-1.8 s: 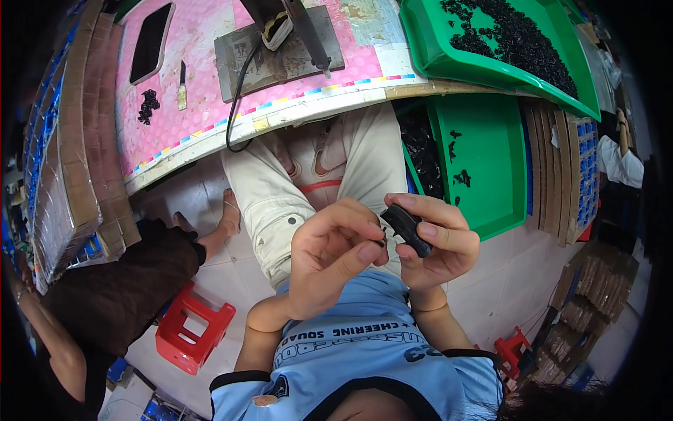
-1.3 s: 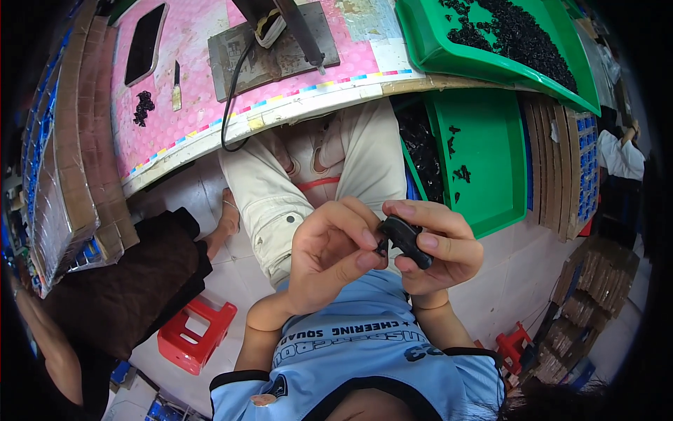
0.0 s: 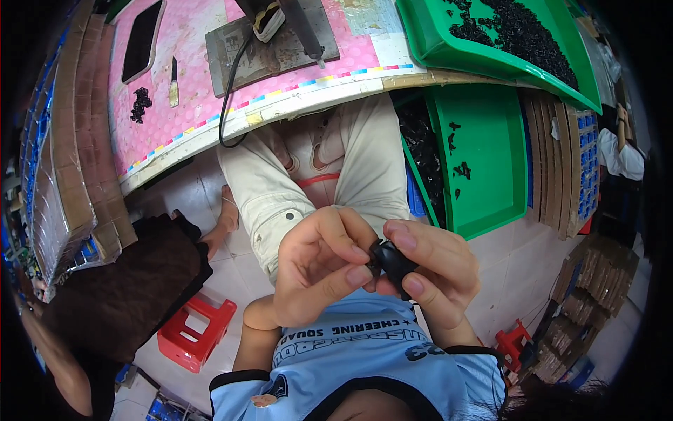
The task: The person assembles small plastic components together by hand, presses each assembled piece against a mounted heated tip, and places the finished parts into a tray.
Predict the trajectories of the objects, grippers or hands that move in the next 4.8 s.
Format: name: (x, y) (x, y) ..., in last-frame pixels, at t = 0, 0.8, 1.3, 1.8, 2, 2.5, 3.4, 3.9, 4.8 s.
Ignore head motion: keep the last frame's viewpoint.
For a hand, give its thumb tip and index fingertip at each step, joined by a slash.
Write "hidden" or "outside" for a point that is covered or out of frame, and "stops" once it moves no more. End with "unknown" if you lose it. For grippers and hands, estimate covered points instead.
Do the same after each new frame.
curved black plastic housing: (394, 264) (389, 237) (374, 225) (336, 154) (329, 123) (332, 83) (332, 75) (332, 78) (356, 152)
small black plastic clip: (374, 264) (367, 241) (353, 225) hidden hidden hidden hidden hidden hidden
left hand: (362, 275)/(351, 258) (362, 252)/(351, 232) (357, 233)/(339, 220) (319, 161)/(326, 152) (313, 140)/(320, 125) (320, 112)/(320, 89) (321, 111)/(326, 84) (323, 113)/(325, 87) (339, 166)/(344, 139)
right hand: (403, 274)/(404, 233) (390, 271)/(422, 206) (394, 237)/(393, 225) (360, 166)/(359, 155) (353, 133)/(352, 125) (362, 88)/(359, 81) (367, 79)/(361, 71) (365, 81)/(360, 73) (384, 159)/(384, 150)

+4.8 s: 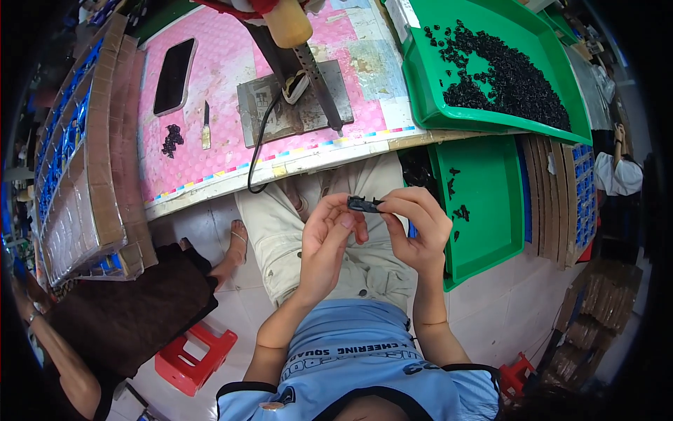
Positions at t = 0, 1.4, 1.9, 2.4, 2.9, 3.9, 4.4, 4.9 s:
curved black plastic housing: (364, 205) (466, 212) hidden hidden hidden hidden hidden hidden
small black plastic clip: hidden hidden hidden hidden hidden (197, 183) (243, 191) (291, 215)
left hand: (350, 217)/(355, 194) (373, 241)/(376, 224) (367, 242)/(371, 230) (255, 193)/(255, 187) (162, 153)/(156, 149) (189, 184)/(186, 179) (235, 194)/(238, 185) (280, 216)/(292, 204)
right hand: (387, 211)/(387, 205) (474, 205)/(473, 208) (438, 198)/(436, 202) (425, 215)/(438, 220) (428, 222)/(437, 228) (428, 228)/(438, 236) (427, 227)/(431, 230) (429, 210)/(432, 208)

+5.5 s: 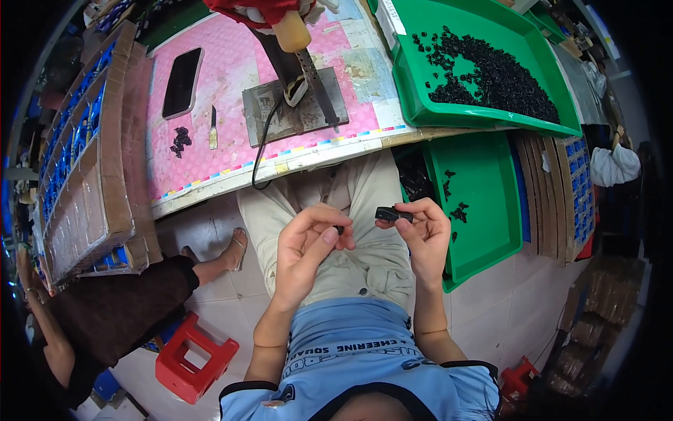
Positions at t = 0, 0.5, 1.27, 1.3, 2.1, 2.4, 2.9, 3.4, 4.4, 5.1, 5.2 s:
curved black plastic housing: (392, 215) (395, 234) (399, 249) (400, 249) (399, 250) (399, 251) (394, 250) (393, 253) (384, 237) (384, 237) (382, 232)
small black plastic clip: (340, 229) (368, 257) (371, 263) (371, 264) (373, 261) (372, 258) (375, 258) (374, 257) (371, 245) (371, 248) (370, 241)
left hand: (335, 232)/(341, 217) (371, 258)/(361, 251) (368, 266)/(363, 253) (367, 267)/(365, 252) (364, 271)/(360, 252) (362, 265)/(361, 250) (368, 266)/(367, 255) (368, 262)/(374, 248) (372, 254)/(358, 231) (369, 254)/(366, 228) (370, 249)/(368, 225)
right hand: (396, 221)/(398, 208) (392, 247)/(404, 227) (393, 261)/(411, 242) (393, 261)/(411, 242) (392, 262)/(411, 243) (392, 261)/(412, 244) (389, 261)/(406, 244) (387, 262)/(403, 251) (391, 252)/(398, 230) (394, 245)/(396, 229) (392, 246)/(393, 232)

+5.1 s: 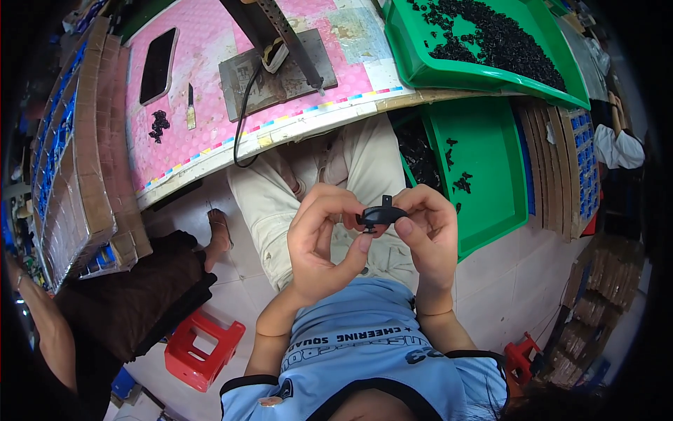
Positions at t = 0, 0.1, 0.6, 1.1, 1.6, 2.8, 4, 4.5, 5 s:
curved black plastic housing: (384, 215) (381, 209) (353, 175) (337, 134) (332, 108) (330, 103) (358, 186) (418, 152) (463, 175)
small black plastic clip: (368, 228) (368, 219) (338, 179) hidden hidden hidden hidden hidden hidden
left hand: (367, 235)/(362, 205) (368, 229)/(363, 202) (341, 185)/(331, 179) (323, 153)/(323, 141) (324, 135)/(321, 114) (319, 137)/(325, 110) (340, 183)/(356, 170) (327, 188)/(344, 176) (323, 187)/(336, 179)
right hand: (395, 224)/(397, 204) (394, 225)/(394, 209) (365, 191)/(369, 181) (353, 145)/(355, 138) (354, 117)/(355, 110) (360, 113)/(355, 102) (381, 193)/(379, 181) (421, 161)/(426, 159) (463, 172)/(466, 166)

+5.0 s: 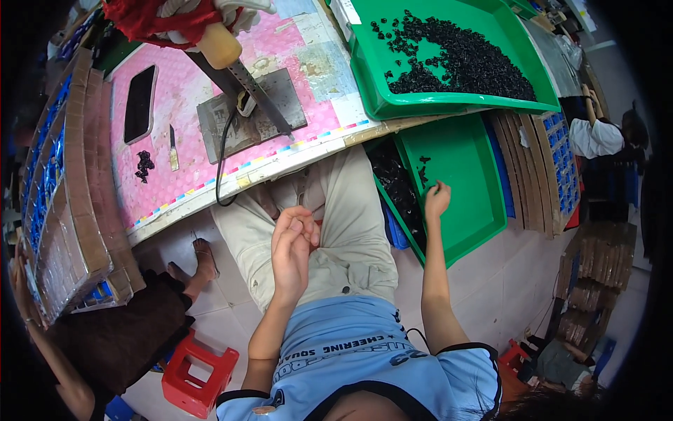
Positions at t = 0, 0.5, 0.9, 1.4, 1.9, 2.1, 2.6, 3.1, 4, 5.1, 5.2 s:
curved black plastic housing: hidden hidden hidden hidden (403, 173) (399, 188) (391, 202) (375, 217) (373, 223) (365, 241) (364, 241)
small black plastic clip: hidden hidden hidden hidden hidden hidden (350, 228) (353, 237) (352, 242) (345, 250) (343, 249)
left hand: (297, 222)/(309, 213) (242, 223)/(245, 214) (141, 193)/(133, 187) (131, 181)/(129, 180) (234, 206)/(226, 202) (328, 230)/(324, 222) (346, 236)/(345, 225) (349, 242)/(347, 228) (348, 250)/(345, 239) (340, 255)/(339, 243) (340, 256)/(340, 243)
right hand: (437, 186)/(439, 181) (398, 208)/(413, 207) (403, 208)/(415, 204) (410, 203)/(415, 203) (408, 168)/(408, 165) (415, 186)/(406, 182) (386, 219)/(394, 201) (372, 232)/(373, 187) (371, 233)/(375, 224) (361, 259)/(365, 252) (359, 261)/(365, 252)

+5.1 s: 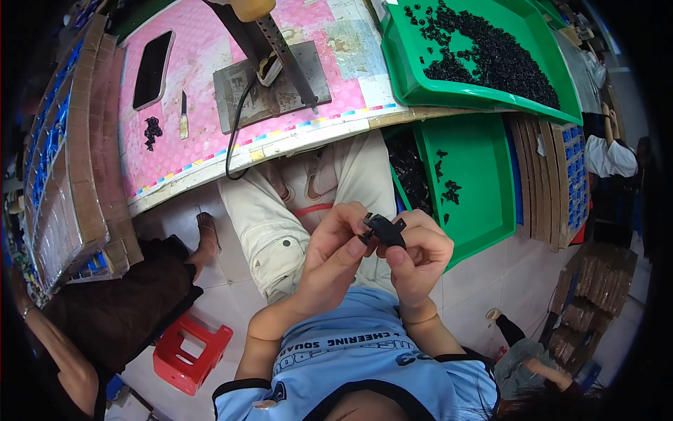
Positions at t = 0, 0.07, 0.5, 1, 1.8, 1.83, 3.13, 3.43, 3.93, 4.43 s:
curved black plastic housing: (386, 230) (386, 231) (385, 224) (382, 209) (381, 221) (381, 221) (397, 232) (394, 238) (388, 241) (372, 225)
small black plastic clip: (365, 238) (364, 237) (363, 228) (368, 222) (364, 228) (364, 229) (376, 246) (378, 260) (371, 253) (353, 229)
left hand: (360, 243)/(360, 230) (360, 244)/(360, 230) (358, 235)/(359, 223) (365, 229)/(361, 220) (356, 232)/(356, 225) (357, 234)/(356, 226) (372, 261)/(374, 251) (373, 265)/(373, 254) (365, 260)/(359, 246) (352, 235)/(343, 222)
right hand: (380, 250)/(385, 243) (377, 252)/(385, 242) (380, 245)/(384, 237) (393, 223)/(388, 224) (384, 239)/(387, 234) (384, 240)/(387, 235) (405, 247)/(403, 241) (402, 254)/(401, 248) (392, 257)/(397, 252) (375, 242)/(386, 235)

